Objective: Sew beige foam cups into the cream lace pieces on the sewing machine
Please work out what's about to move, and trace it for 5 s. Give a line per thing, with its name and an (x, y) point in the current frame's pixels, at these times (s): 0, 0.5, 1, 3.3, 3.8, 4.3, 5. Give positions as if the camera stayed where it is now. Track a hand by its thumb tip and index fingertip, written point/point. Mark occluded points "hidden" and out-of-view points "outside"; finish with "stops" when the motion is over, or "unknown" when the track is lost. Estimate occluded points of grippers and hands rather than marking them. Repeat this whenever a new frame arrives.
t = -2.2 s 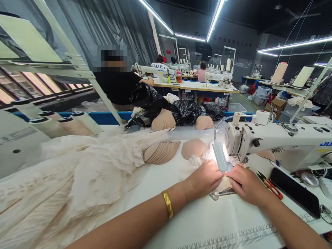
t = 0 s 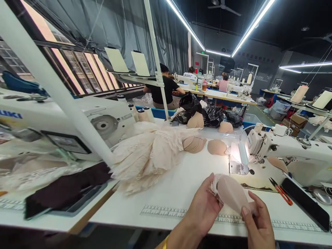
cream lace piece with beige cups: (231, 194) (232, 193) (236, 201) (239, 176) (241, 177) (241, 176) (238, 171)
left hand: (216, 172)/(221, 177) (228, 179)/(229, 178) (228, 202)/(233, 214) (233, 173)/(231, 177) unknown
right hand: (244, 207)/(247, 194) (245, 209)/(249, 195) (245, 186)/(239, 191) (251, 181)/(243, 182) (254, 176)/(248, 172) (254, 175)/(248, 169) (252, 184)/(243, 181)

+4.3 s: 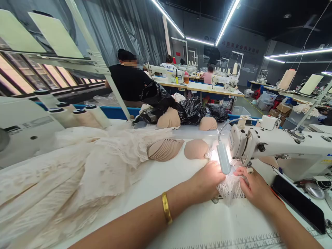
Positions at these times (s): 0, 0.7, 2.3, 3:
right hand: (243, 179)/(236, 173) (241, 192)/(230, 190) (243, 184)/(230, 177) (244, 178)/(236, 175)

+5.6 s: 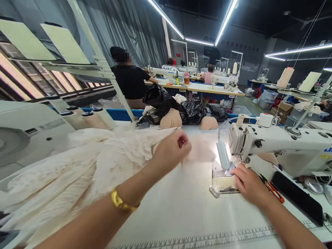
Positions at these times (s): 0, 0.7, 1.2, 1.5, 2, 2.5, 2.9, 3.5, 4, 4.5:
cream lace piece with beige cups: (201, 152) (212, 157) (209, 157) (209, 156) (204, 167) (186, 187) (183, 189) (180, 227) (200, 192) (208, 177)
right hand: (239, 176)/(232, 178) (239, 175)/(233, 178) (239, 176)/(232, 177) (239, 176)/(232, 177) (237, 181)/(229, 180) (215, 198)/(199, 192) (212, 198)/(199, 192) (216, 214)/(209, 221) (226, 188)/(214, 191) (240, 178)/(234, 181)

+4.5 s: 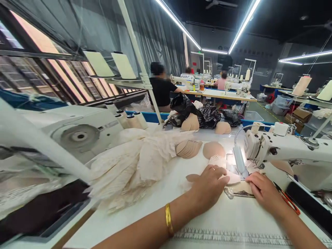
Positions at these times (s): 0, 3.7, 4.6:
left hand: (221, 178)/(226, 183) (220, 210)/(224, 185) (190, 186)/(199, 169)
right hand: (252, 182)/(246, 184) (278, 188)/(274, 192) (272, 197)/(270, 189)

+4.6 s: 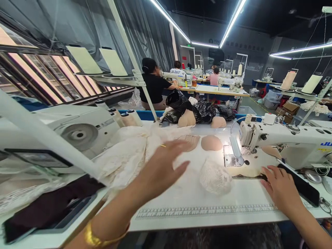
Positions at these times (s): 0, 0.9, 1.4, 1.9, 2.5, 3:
sheer cream lace piece: (214, 178) (214, 194) (212, 182) (215, 183) (226, 193) (225, 169)
beige foam cup: (212, 142) (212, 142) (213, 143) (219, 167) (229, 189) (227, 166)
left hand: (191, 173)/(199, 158) (220, 165)/(212, 180) (210, 144)/(213, 145) unknown
right hand: (262, 178)/(261, 172) (232, 181)/(231, 184) (228, 170)/(230, 177) (232, 165)/(230, 173) (234, 175)/(232, 178) (234, 170)/(231, 175)

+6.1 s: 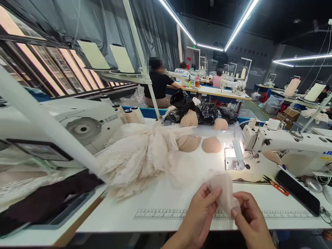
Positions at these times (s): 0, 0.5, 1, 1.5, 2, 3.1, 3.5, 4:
sheer cream lace piece: (219, 190) (229, 205) (229, 204) (228, 195) (232, 193) (236, 191) (236, 190) (234, 189)
beige foam cup: (223, 192) (230, 215) (231, 208) (232, 198) (236, 194) (237, 180) (238, 178) (237, 176)
left hand: (222, 188)/(222, 183) (230, 206)/(233, 197) (225, 186)/(228, 187) (227, 180)/(226, 188) (234, 178)/(235, 180) (221, 182)/(227, 189) (221, 182)/(228, 188) (224, 180)/(232, 186)
right hand: (234, 206)/(234, 193) (239, 202)/(236, 186) (250, 199)/(239, 184) (241, 194)/(244, 177) (241, 194)/(247, 175) (243, 171)/(238, 176) (244, 171)/(237, 173) (244, 171)/(237, 173)

